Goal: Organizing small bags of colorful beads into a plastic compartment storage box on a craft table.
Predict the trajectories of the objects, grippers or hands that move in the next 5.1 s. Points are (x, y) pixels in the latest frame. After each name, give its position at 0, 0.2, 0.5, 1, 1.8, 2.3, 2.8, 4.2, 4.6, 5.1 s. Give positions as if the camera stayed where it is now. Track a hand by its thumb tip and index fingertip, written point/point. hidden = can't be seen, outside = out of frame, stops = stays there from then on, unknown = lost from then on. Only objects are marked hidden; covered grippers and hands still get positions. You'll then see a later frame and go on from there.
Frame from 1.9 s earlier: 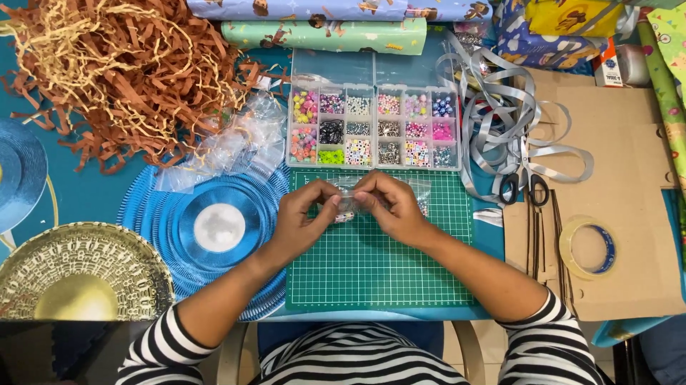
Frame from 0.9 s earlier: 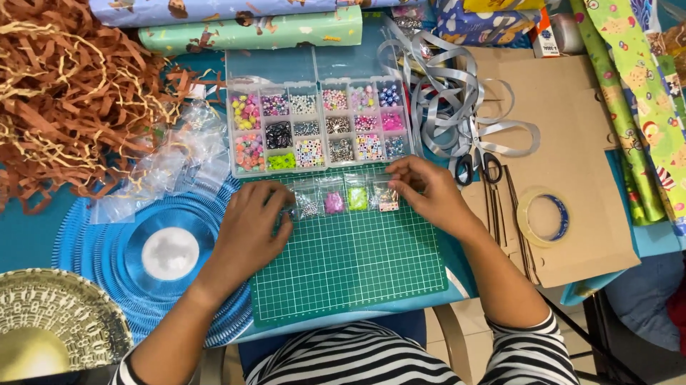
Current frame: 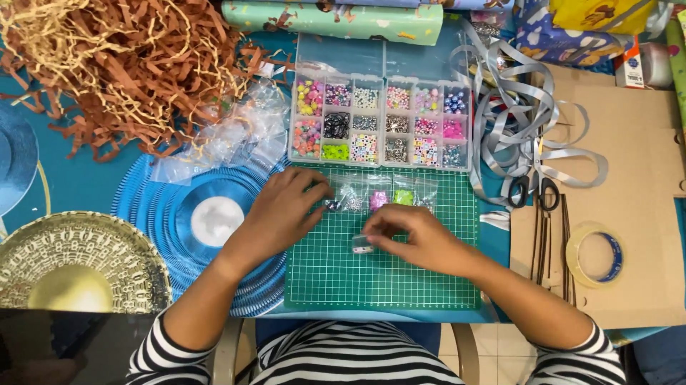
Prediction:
small clear bag of white letter beads: (362, 245) (337, 225) stops
small clear zip bag for yellow beads: hidden hidden hidden hidden hidden hidden (296, 167) (357, 202) (352, 204) (349, 212)
left hand: (320, 210)/(327, 196) (310, 192)/(321, 184) (311, 197)/(330, 187) (305, 175)/(308, 165) (262, 130)/(262, 132) (259, 127)/(261, 130) (288, 164)/(287, 164) (358, 206)/(364, 195) (357, 214)/(356, 191) (357, 221)/(353, 195)
right hand: (369, 240)/(364, 234) (337, 220)/(334, 216) (338, 213)/(335, 201) (338, 200)/(333, 195) (330, 223)/(325, 221) (329, 229)/(324, 228) (344, 210)/(341, 193) (351, 207)/(362, 211) (356, 205)/(361, 201) (347, 212)/(349, 210)

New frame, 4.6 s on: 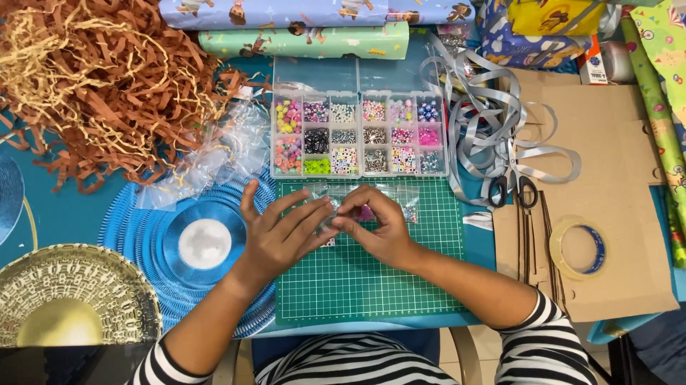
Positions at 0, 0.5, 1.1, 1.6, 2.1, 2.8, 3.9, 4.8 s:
small clear zip bag for yellow beads: (330, 218) (328, 226) (333, 224) (331, 222) (332, 230) (329, 238) (331, 252) (290, 188)
left hand: (336, 228)/(333, 205) (337, 234)/(330, 209) (338, 226)/(334, 208) (340, 230)/(334, 209) (343, 236)/(344, 213) (342, 248)/(340, 228) (342, 261)/(337, 237) (302, 193)/(257, 157)
right hand: (335, 219)/(340, 214) (327, 226)/(329, 224) (335, 217)/(341, 217) (339, 218)/(334, 227) (333, 224)/(338, 234) (292, 153)/(285, 147) (289, 125)/(282, 118) (292, 179)/(278, 172)

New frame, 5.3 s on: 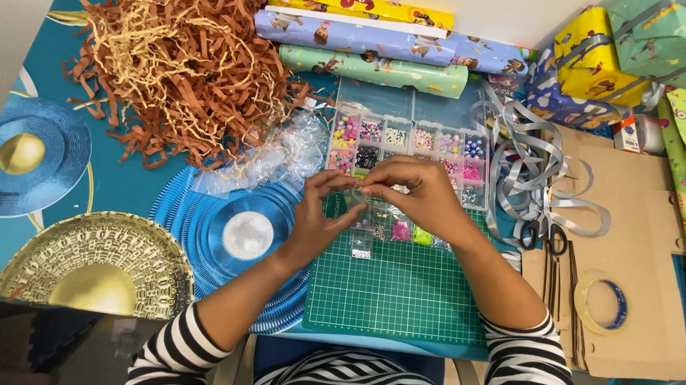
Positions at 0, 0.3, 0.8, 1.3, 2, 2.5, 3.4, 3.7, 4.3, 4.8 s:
small clear zip bag for yellow beads: (357, 199) (360, 198) (315, 165) (330, 180) (337, 165) (340, 170) (354, 194) (353, 202) (362, 213) (369, 218)
left hand: (364, 206)/(338, 172) (366, 207)/(341, 175) (294, 148)/(313, 142) (322, 162)/(334, 162) (327, 168)/(325, 159) (326, 167)/(329, 162) (353, 191)/(348, 192) (339, 173)/(352, 190) (355, 205)/(361, 201) (366, 225)/(380, 203)
right hand: (365, 190)/(361, 182) (368, 181)/(361, 176) (349, 139)/(345, 132) (332, 165)/(335, 155) (359, 149)/(350, 155) (357, 174)/(351, 163) (361, 189)/(355, 183) (368, 191)/(362, 185) (364, 190)/(358, 183) (358, 142)/(350, 137)

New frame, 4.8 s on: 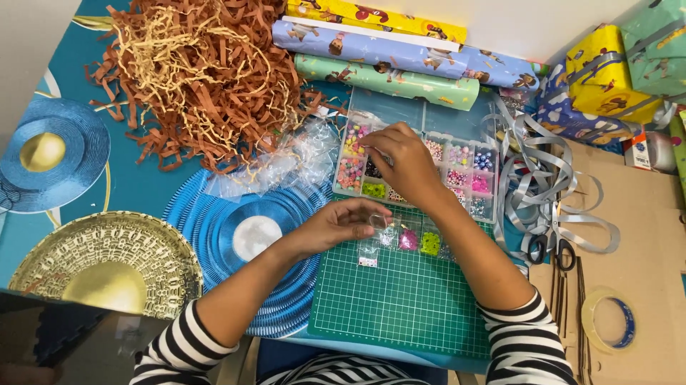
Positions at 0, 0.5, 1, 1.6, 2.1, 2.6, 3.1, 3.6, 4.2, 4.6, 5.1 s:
small clear zip bag for yellow beads: (377, 226) (379, 227) (377, 224) (365, 211) (324, 184) (305, 175) stops
roll of clear tape: (609, 320) (609, 320) (609, 320) (609, 320) (609, 320) (609, 320) (609, 320) (608, 316) (561, 284) (525, 298) (525, 298)
black-handled scissors: (552, 244) (552, 244) (552, 244) (552, 244) (552, 244) (552, 244) (552, 244) (552, 244) (547, 243) (543, 243) (523, 238)
left hand: (375, 232)/(388, 211) (372, 225)/(382, 205) (374, 226)/(382, 204) (359, 213)/(371, 191) (314, 178)/(328, 156) (291, 171)/(310, 150) (305, 171)/(320, 153) stops
right hand: (368, 150)/(361, 145) (350, 145)/(352, 144) (362, 133)/(359, 124) (351, 141)/(349, 140) (371, 140)/(364, 137) (396, 131)/(397, 126) (586, 235)/(592, 218) (608, 295)/(613, 267) (577, 260)/(566, 250) (548, 246)/(574, 225) (531, 239)/(531, 231)

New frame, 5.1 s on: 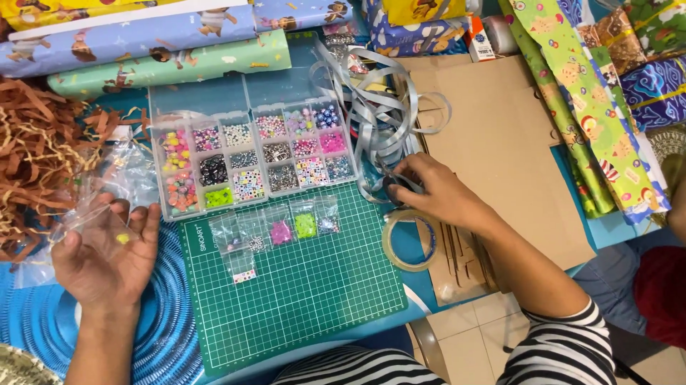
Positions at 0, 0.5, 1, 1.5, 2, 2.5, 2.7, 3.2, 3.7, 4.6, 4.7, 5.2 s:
small clear zip bag for yellow beads: (101, 230) (108, 227) (102, 226) (99, 227) (105, 233) (87, 239) (82, 238) (84, 233) (95, 224) (99, 239) stops
tangled silver ribbon: (381, 120) (386, 120) (385, 140) (385, 140) (385, 140) (385, 140) (385, 140) (381, 138) (387, 120) (386, 132) (384, 130) (391, 132)
left hand: (76, 234)/(107, 199) (85, 231)/(116, 198) (78, 231)/(109, 197) (72, 227)/(105, 198) (83, 238)/(116, 204) (65, 232)/(96, 202) (56, 234)/(96, 203) (59, 235)/(98, 204) (69, 227)/(104, 199) (75, 238)/(112, 207) (81, 239)/(116, 206) (81, 240)/(120, 206)
right hand: (393, 188)/(395, 177) (422, 106)/(441, 82) (443, 71)/(426, 93) (448, 87)/(448, 72) (397, 104)/(396, 87) (387, 92)/(389, 85) (393, 79)/(388, 69) (368, 109)/(370, 98) (411, 94)/(392, 85) (376, 201)/(389, 169) (389, 184)/(398, 173) (395, 184)/(399, 185)

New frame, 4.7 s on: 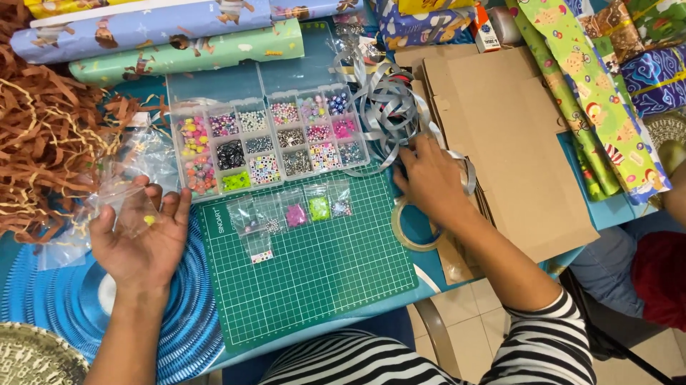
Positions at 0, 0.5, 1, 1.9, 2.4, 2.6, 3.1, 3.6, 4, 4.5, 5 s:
small clear zip bag for yellow beads: (131, 211) (130, 213) (182, 215) (160, 213) (160, 212) (165, 204) (171, 219) (145, 206) (154, 204) stops
left hand: (111, 210)/(141, 182) (111, 211)/(144, 182) (164, 230)/(193, 184) (125, 206)/(172, 178) (142, 215)/(174, 184) (140, 210)/(174, 175) (151, 216)/(182, 189) (100, 204)/(136, 174) (122, 202)/(153, 174) (121, 202)/(153, 177) (116, 199)/(144, 184)
right hand: (396, 165)/(404, 154) (402, 163)/(405, 164) (410, 183)/(409, 184) (185, 146)/(189, 145) (155, 127)/(151, 129) (121, 170)/(113, 166) (155, 211)/(169, 206) (198, 146)/(196, 149) (143, 146)/(133, 144) (112, 164)/(119, 170) (181, 159)/(185, 156)

